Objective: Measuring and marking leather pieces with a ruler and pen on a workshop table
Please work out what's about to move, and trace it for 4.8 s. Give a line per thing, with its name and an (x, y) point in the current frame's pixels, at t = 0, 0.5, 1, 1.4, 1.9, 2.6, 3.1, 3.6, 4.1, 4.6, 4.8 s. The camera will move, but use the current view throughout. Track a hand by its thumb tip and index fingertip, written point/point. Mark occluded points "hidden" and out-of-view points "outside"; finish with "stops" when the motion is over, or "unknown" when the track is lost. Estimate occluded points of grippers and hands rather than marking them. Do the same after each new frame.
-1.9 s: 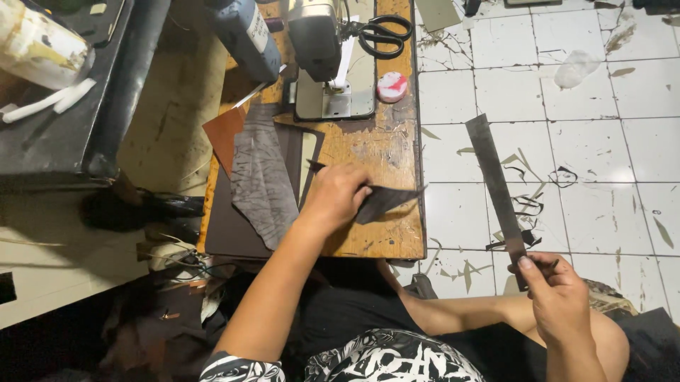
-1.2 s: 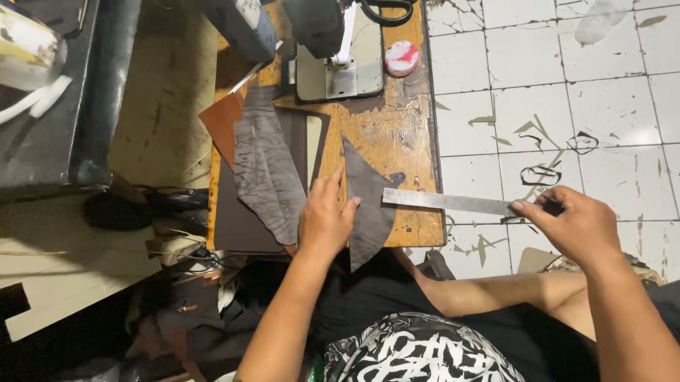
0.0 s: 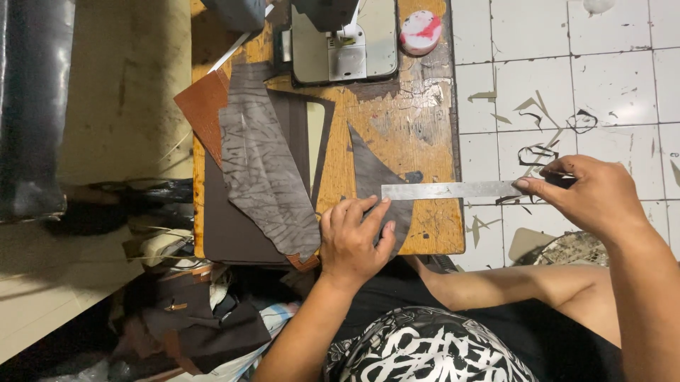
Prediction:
small dark grey leather piece: (380, 192) (380, 191) (380, 189) (379, 189) (380, 188) (382, 189) (385, 193) (384, 185) (385, 179) stops
steel ruler: (483, 189) (489, 188) (484, 185) (482, 185) (485, 185) (497, 188) (501, 185) (512, 211) (508, 211) (503, 207) (506, 202)
thin marking pen: (526, 194) (487, 183) (435, 180) (433, 180) (431, 181) (432, 173) (518, 173) (529, 198) (516, 196) (512, 192) (514, 186)
left hand: (389, 224)/(387, 201) (390, 222)/(388, 201) (389, 222)/(387, 199) (388, 220)/(387, 198) (390, 221)/(387, 198) (390, 224)/(391, 201) (392, 226)/(384, 201) (402, 247)/(393, 224) (413, 266)/(398, 240) (420, 269)/(401, 234) (423, 267)/(402, 230)
right hand: (522, 182)/(547, 183) (481, 171)/(463, 180) (422, 184)/(417, 178) (419, 185)/(415, 180) (418, 185)/(413, 179) (423, 176)/(417, 172) (488, 179)/(512, 185) (500, 206)/(521, 211) (488, 209)/(511, 209) (483, 206)/(510, 206) (485, 200)/(512, 201)

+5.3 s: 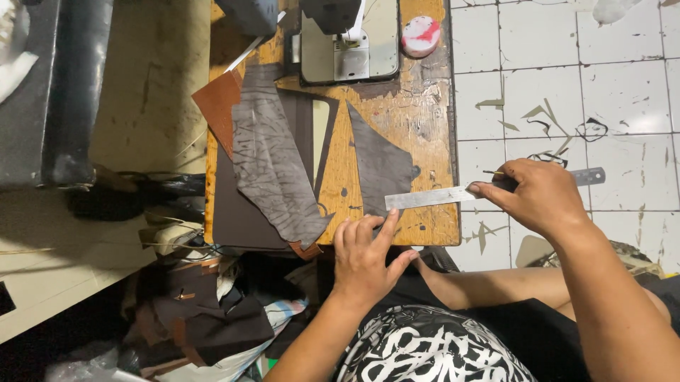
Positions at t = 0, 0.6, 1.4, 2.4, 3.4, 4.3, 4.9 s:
steel ruler: (495, 190) (495, 190) (494, 192) (494, 202) (488, 192) (490, 187) (482, 187)
thin marking pen: (501, 174) (501, 174) (504, 178) hidden (621, 183) (456, 189) (432, 190)
right hand: (474, 189)/(502, 188) (474, 189)/(503, 192) (483, 188)/(509, 186) (592, 244)/(605, 250) (578, 170)/(587, 166) (439, 191)/(434, 185) (418, 195)/(420, 189)

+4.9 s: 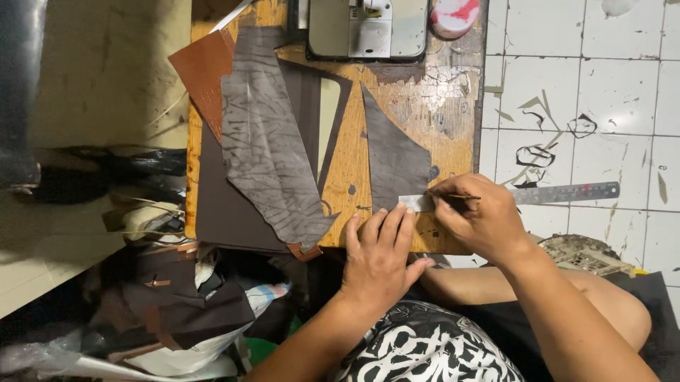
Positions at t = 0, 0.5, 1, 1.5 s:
thin marking pen: (453, 195) (450, 196) (450, 192) (553, 189)
right hand: (437, 199)/(439, 193) (435, 198)/(435, 193) (437, 196)/(438, 191) (550, 177)/(520, 180)

